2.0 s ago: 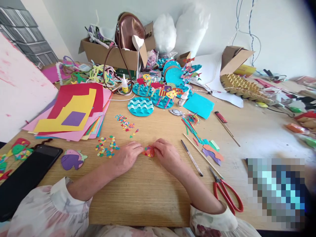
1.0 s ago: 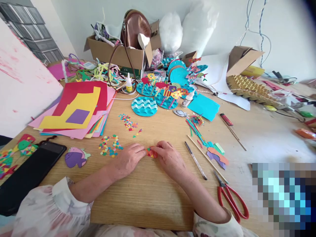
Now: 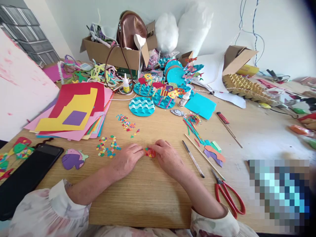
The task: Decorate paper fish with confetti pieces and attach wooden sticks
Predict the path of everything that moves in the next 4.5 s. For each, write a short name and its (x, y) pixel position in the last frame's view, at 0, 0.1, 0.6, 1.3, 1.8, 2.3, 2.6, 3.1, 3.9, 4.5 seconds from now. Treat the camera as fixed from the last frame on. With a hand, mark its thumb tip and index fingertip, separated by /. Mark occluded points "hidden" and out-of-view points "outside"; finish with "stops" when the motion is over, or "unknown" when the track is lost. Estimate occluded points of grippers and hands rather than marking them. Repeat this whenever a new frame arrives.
left hand: (141, 155)/(146, 153) (141, 154)/(146, 152) (143, 151)/(147, 152) (141, 150)/(147, 151) (142, 151)/(149, 150) (143, 150)/(147, 152) (140, 149)/(147, 151) (140, 149)/(147, 151) (138, 152)/(145, 154) (138, 152)/(146, 153)

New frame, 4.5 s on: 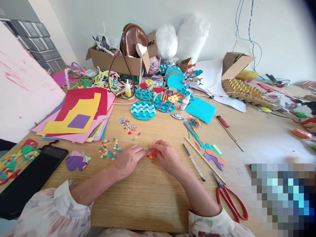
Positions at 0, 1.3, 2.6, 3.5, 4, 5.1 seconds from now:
left hand: (140, 155)/(147, 156) (127, 130)/(127, 130) (127, 128)/(127, 128) (124, 129)/(127, 130) (124, 126)/(125, 127) (129, 130)/(129, 133)
right hand: (158, 151)/(149, 151) (170, 148)/(163, 146) (171, 148)/(164, 147) (170, 149)/(161, 149) stops

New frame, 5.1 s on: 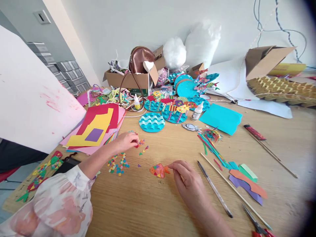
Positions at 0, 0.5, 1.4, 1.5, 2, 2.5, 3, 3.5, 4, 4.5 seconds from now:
tiny green confetti piece: hidden hidden (159, 162) (160, 163) (163, 166) (164, 163) (164, 165) (164, 165) (166, 164) (160, 165)
left hand: (136, 144)/(136, 146) (138, 153)/(140, 153) (155, 163)/(158, 163) (157, 163)/(160, 163) (159, 163)/(162, 163) (160, 163)/(164, 165) (159, 162)/(164, 162) (158, 162)/(159, 167) (155, 159)/(157, 163) (150, 172)/(154, 175)
right hand: (176, 169)/(168, 170) (177, 169)/(168, 170) (169, 168)/(163, 168) (169, 168)/(163, 169) (168, 168)/(165, 172) (169, 168)/(165, 171) (169, 166)/(166, 170) (168, 165)/(165, 168) (170, 164)/(166, 167) (165, 165)/(162, 168)

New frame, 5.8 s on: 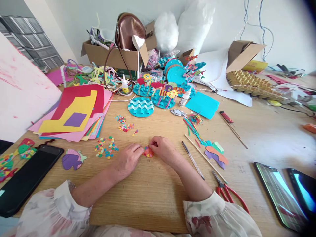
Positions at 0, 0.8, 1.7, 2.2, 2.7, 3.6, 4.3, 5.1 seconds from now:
right hand: (152, 146)/(150, 148) (152, 146)/(150, 149) (153, 147)/(150, 147) (157, 147)/(151, 148) (156, 150)/(148, 149) (157, 151)/(148, 151) (157, 151)/(147, 150) (159, 151)/(149, 152)

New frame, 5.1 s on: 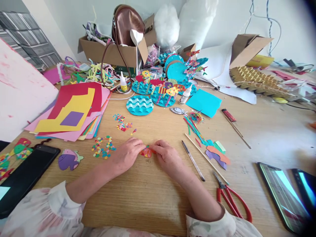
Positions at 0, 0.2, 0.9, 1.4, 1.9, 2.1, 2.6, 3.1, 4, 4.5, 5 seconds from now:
left hand: (138, 149)/(146, 149) (136, 149)/(144, 150) (134, 152)/(143, 152) (136, 150)/(145, 151) (136, 151)/(145, 151) (135, 150)/(145, 150) (135, 150)/(144, 149) (111, 129)/(108, 131) (124, 129)/(126, 130) (124, 127)/(128, 129) (122, 123)/(124, 126)
right hand: (158, 151)/(147, 152) (158, 151)/(147, 150) (157, 150)/(147, 147) (156, 151)/(147, 150) (157, 151)/(147, 150) (159, 151)/(148, 147) (161, 149)/(152, 144) (179, 136)/(179, 136) (166, 141)/(165, 142) (165, 143)/(163, 142) (164, 144)/(163, 143)

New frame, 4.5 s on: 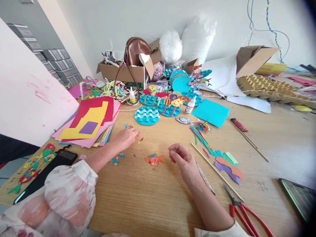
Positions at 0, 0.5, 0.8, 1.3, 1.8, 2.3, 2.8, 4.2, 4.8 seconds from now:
left hand: (133, 136)/(136, 137) (131, 132)/(132, 135) (131, 135)/(133, 137) (137, 141)/(139, 143) (136, 140)/(138, 143) (126, 135)/(128, 138) (130, 138)/(132, 139) (130, 135)/(131, 138) (133, 132)/(132, 133)
right hand: (170, 152)/(169, 151) (170, 153)/(169, 152) (170, 152)/(168, 152) (169, 153)/(168, 153) (169, 153)/(167, 153) (168, 154)/(166, 154) (168, 154)/(166, 155) (168, 155)/(165, 156) (166, 156)/(164, 158)

